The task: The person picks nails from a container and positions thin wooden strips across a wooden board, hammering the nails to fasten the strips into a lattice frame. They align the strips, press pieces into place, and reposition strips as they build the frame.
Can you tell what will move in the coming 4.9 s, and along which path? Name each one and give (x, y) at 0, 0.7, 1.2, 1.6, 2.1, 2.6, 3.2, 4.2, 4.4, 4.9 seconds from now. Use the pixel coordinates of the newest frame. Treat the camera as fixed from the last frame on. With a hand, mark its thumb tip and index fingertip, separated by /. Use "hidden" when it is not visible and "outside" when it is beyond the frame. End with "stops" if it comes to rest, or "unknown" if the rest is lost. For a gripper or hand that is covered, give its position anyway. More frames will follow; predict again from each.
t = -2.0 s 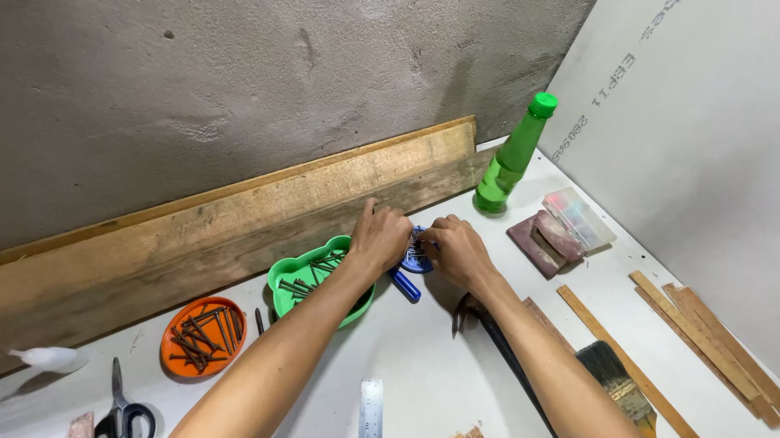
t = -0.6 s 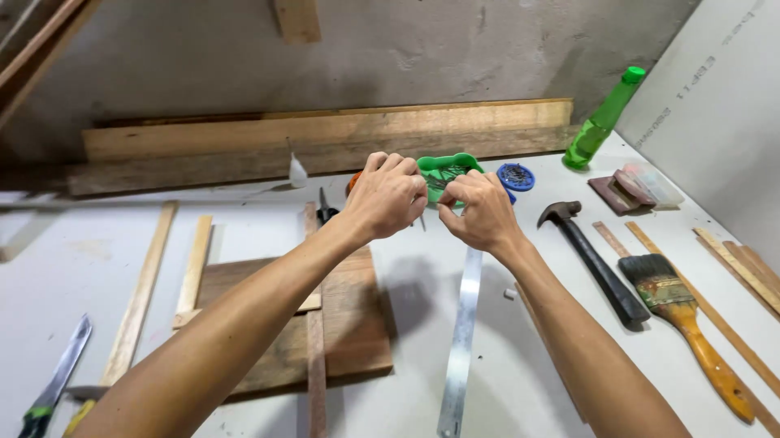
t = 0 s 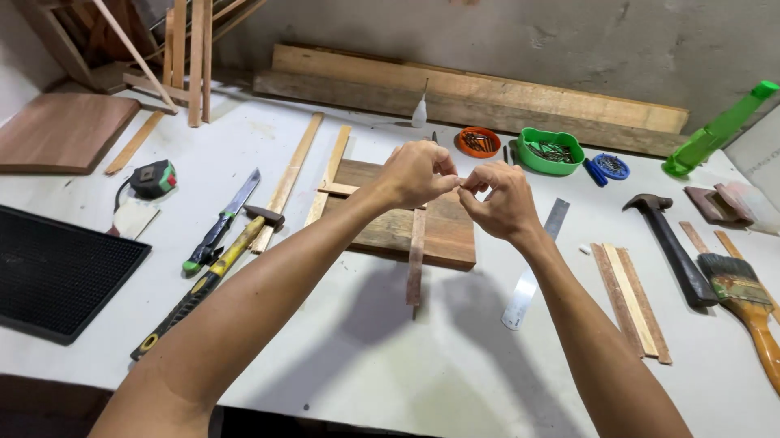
small thin nail: (461, 185) (409, 177) hidden hidden hidden (416, 190) (408, 190) (415, 190) (415, 190) (412, 196)
left hand: (457, 182)/(449, 179) (407, 176)/(405, 177) (398, 198)/(399, 182) (405, 205)/(406, 196) (398, 202)/(404, 195) (394, 203)/(400, 195) (395, 201)/(402, 193) (416, 190)/(409, 194) (415, 190)/(409, 193) (404, 183)/(408, 190)
right hand: (461, 191)/(472, 195) (411, 180)/(417, 180) (425, 194)/(426, 195) (428, 195)/(427, 196) (424, 194)/(425, 195) (424, 191)/(423, 189) (413, 190)/(412, 191) (415, 195)/(411, 193) (416, 196)/(412, 195) (425, 196)/(414, 188)

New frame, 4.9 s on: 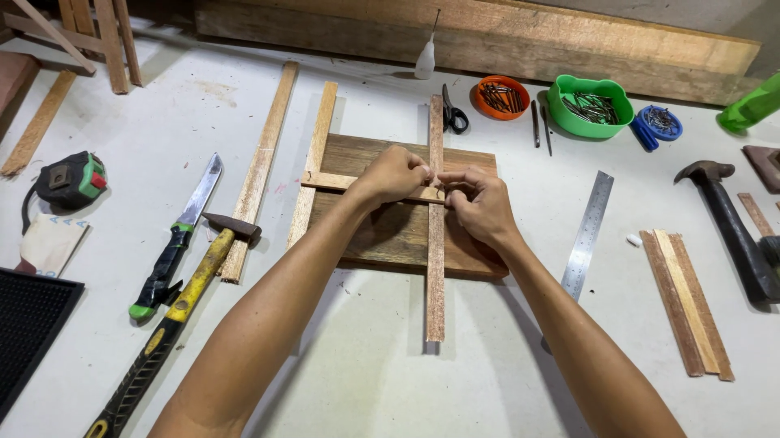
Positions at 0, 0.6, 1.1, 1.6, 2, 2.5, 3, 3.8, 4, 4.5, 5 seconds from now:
hammer with yellow and black handle: (179, 311) (179, 311) (179, 311) (164, 328) (159, 323) (234, 268) (368, 225) (339, 182) (333, 181) (336, 188) (354, 200)
left hand: (426, 173)/(430, 181) (400, 184)/(395, 155) (201, 262)/(183, 237) (171, 314)/(144, 308) (156, 316)/(137, 293) (246, 278)/(237, 256) (409, 235)/(399, 215) (365, 190)/(357, 184) (362, 188)/(355, 179) (362, 186)/(360, 176) (373, 201)/(409, 169)
right hand: (454, 193)/(440, 181) (439, 185)/(428, 163) (242, 241)/(222, 226) (196, 285)/(173, 276) (182, 278)/(163, 269) (281, 242)/(268, 224) (440, 212)/(432, 196) (462, 189)/(462, 190) (446, 193)/(443, 190) (438, 193)/(440, 193) (439, 195)/(439, 195)

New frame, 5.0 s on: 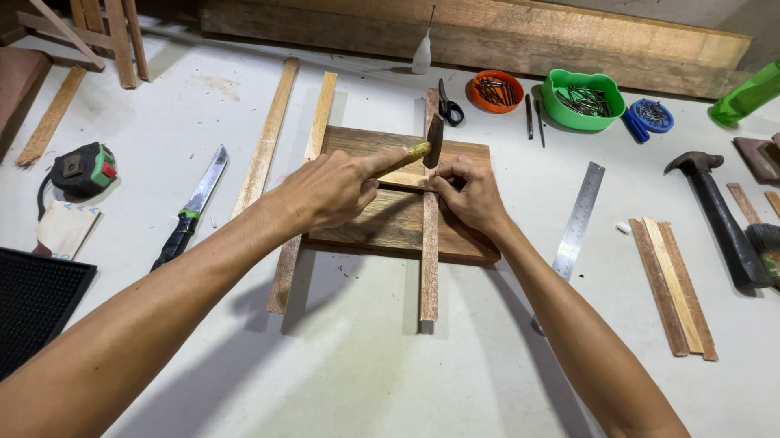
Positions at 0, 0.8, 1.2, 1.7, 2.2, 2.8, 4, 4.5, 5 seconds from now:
hammer with yellow and black handle: (351, 185) (354, 197) (344, 187) (347, 193) (345, 190) (346, 195) (367, 200) (370, 215) (369, 223)
left hand: (368, 183)/(403, 153) (379, 196)/(412, 160) (359, 184)/(378, 168) (366, 190)/(370, 195) (366, 187)/(395, 151) (369, 192)/(400, 156) (390, 193)/(390, 176) (386, 211)/(406, 164) (383, 217)/(406, 172)

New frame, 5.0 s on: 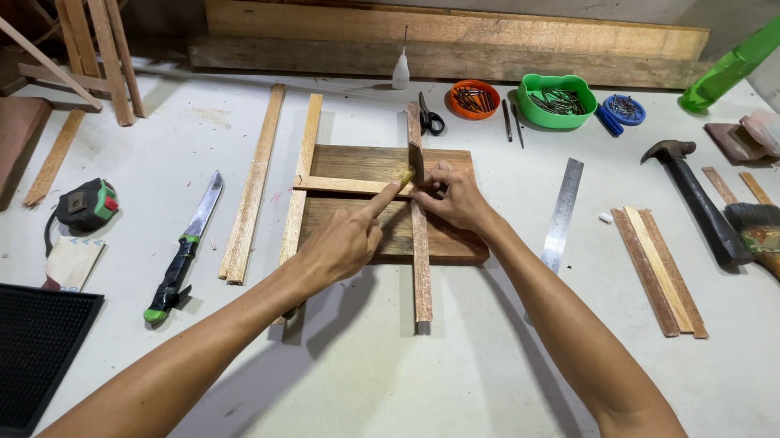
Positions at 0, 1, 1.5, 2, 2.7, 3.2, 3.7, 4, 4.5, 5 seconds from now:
hammer with yellow and black handle: (358, 231) (357, 226) (358, 234) (354, 227) (359, 213) (358, 229) (354, 228) (357, 220) (354, 223) (295, 248)
left hand: (371, 225)/(390, 181) (368, 224)/(388, 178) (373, 228)/(390, 183) (370, 221)/(387, 174) (381, 202)/(389, 142) (375, 220)/(392, 174) (373, 219)/(389, 173) (375, 207)/(389, 152) (368, 211)/(377, 161) (310, 234)/(312, 199)
right hand: (414, 198)/(419, 192) (413, 198)/(418, 191) (414, 199)/(420, 193) (413, 196)/(413, 184) (414, 196)/(415, 186) (414, 194)/(419, 189) (413, 193)/(415, 182) (413, 194)/(413, 184) (425, 188)/(417, 173) (353, 176)/(332, 145)

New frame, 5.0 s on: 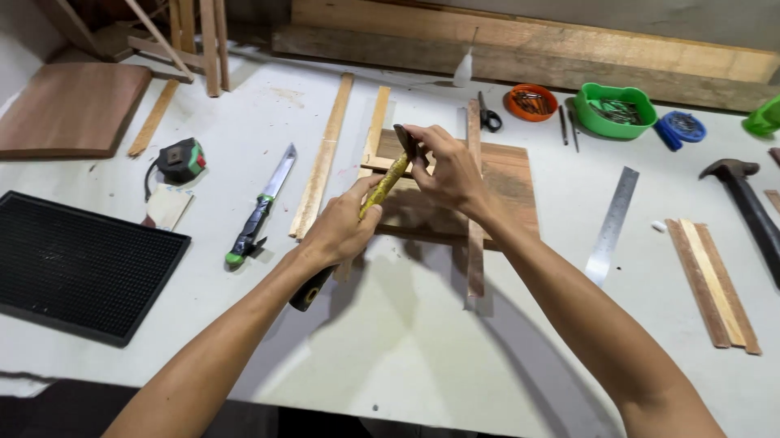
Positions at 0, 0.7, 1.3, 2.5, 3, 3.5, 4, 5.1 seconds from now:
hammer with yellow and black handle: (360, 219) (267, 259) (268, 259) (269, 243) stops
H-shaped frame of wooden strips: (422, 169) (422, 169) (422, 169) (414, 168) (417, 169) (426, 169) (447, 168) (443, 184)
left hand: (377, 207)/(378, 176) (283, 242)/(272, 219) (291, 246)/(280, 225) (390, 173)/(401, 167) (399, 172)/(402, 166) (378, 173)/(373, 156) (394, 175)/(392, 174) (420, 216)/(404, 209)
right hand: (418, 160)/(404, 128) (304, 199)/(280, 177) (316, 195)/(298, 172) (456, 180)/(463, 172) (460, 181)/(465, 172) (469, 184)/(481, 171) (494, 171)/(501, 152) (489, 180)/(490, 163)

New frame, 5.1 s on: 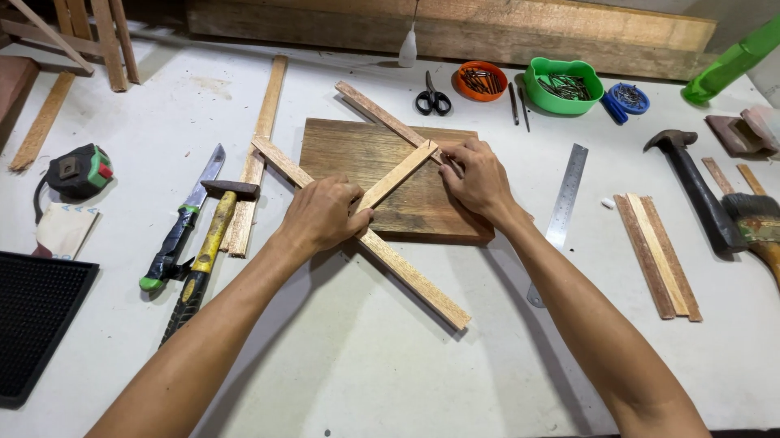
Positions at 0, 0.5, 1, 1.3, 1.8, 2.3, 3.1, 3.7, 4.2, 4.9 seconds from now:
H-shaped frame of wooden strips: (392, 179) (406, 167) (400, 174) (416, 172) (448, 167) (388, 178) (71, 191) (18, 206) (30, 214) (5, 222)
left hand: (371, 215)/(353, 208) (365, 199)/(356, 183) (335, 174)/(285, 148) (359, 175)/(361, 182) (388, 167)/(387, 168) (324, 171)/(311, 157) (15, 186)/outside outside outside (158, 219)/(148, 205)
right hand: (442, 170)/(442, 152) (464, 137)/(469, 128) (464, 144)/(454, 163) (486, 146)/(472, 159) (517, 151)/(501, 159) (450, 174)/(457, 162) (176, 193)/(178, 194) (119, 207)/(125, 207) (113, 219)/(130, 214) (217, 207)/(216, 185)

